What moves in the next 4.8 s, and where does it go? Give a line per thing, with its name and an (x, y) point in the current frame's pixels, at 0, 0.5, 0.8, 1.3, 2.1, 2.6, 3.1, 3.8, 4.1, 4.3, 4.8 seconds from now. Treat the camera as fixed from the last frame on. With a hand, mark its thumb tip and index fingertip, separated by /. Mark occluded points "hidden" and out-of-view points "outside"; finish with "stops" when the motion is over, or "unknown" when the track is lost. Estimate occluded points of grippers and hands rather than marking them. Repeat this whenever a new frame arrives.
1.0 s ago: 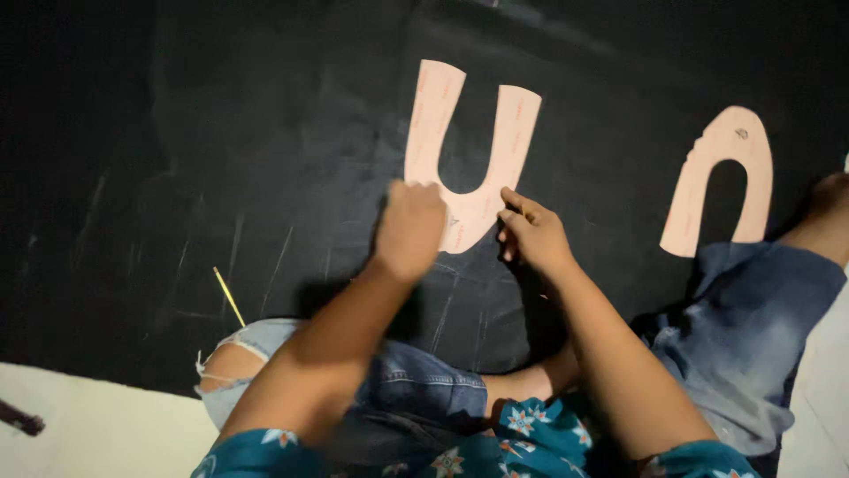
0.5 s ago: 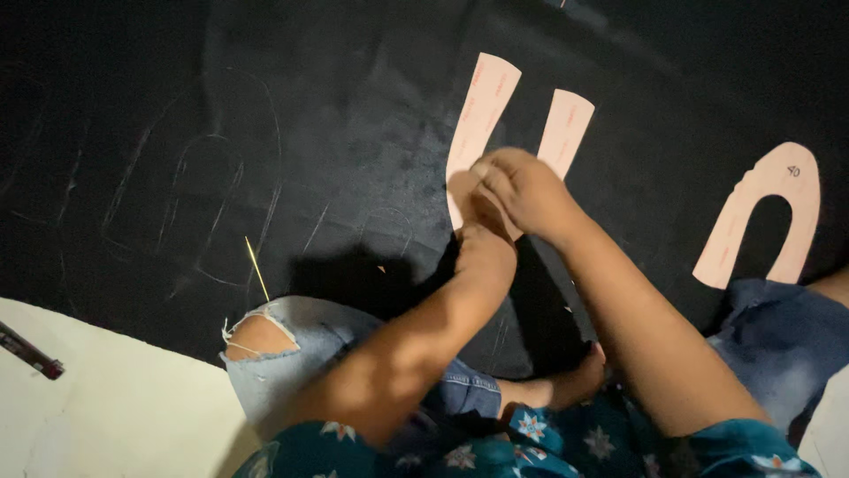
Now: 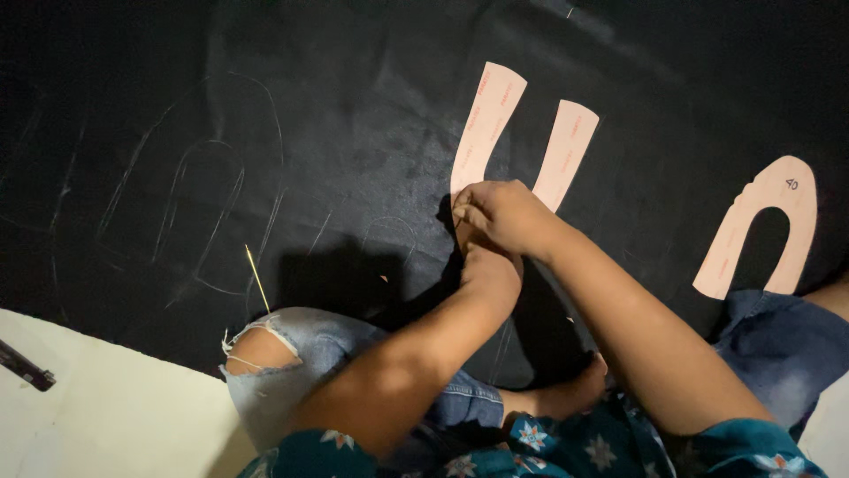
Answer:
thin marking pen refill: (455, 203) (452, 201) (464, 140) (473, 112) (468, 114) (495, 47) (489, 51) (496, 51) (504, 54) (503, 58) (533, 71)
left hand: (514, 241)/(474, 245) (512, 246)/(478, 250) (501, 233)/(474, 196) (495, 241)/(487, 211) (488, 236)/(479, 201) (484, 240)/(476, 196) (481, 242)/(476, 199) (482, 230)/(476, 188) (482, 231)/(475, 195) (477, 243)/(472, 201) (480, 224)/(476, 191)
right hand: (462, 212)/(460, 210) (464, 215)/(451, 204) (477, 154)/(460, 143) (476, 123)/(468, 114) (475, 133)/(469, 114) (484, 30)/(492, 31) (481, 34)/(487, 30) (492, 31)/(495, 29) (505, 37)/(507, 36) (510, 46)/(511, 45) (535, 55)/(537, 57)

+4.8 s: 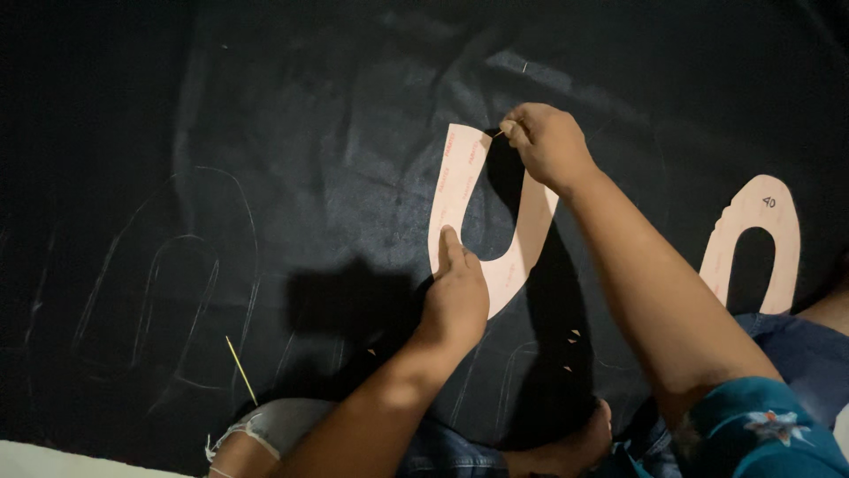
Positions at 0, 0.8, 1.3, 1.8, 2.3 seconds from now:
thin marking pen refill: (499, 133) (482, 173) (468, 209) (468, 236) (491, 262)
right hand: (498, 119)/(501, 118) (479, 159)/(480, 158) (463, 203)/(466, 196) (471, 232)/(468, 227) (496, 256)/(496, 252)

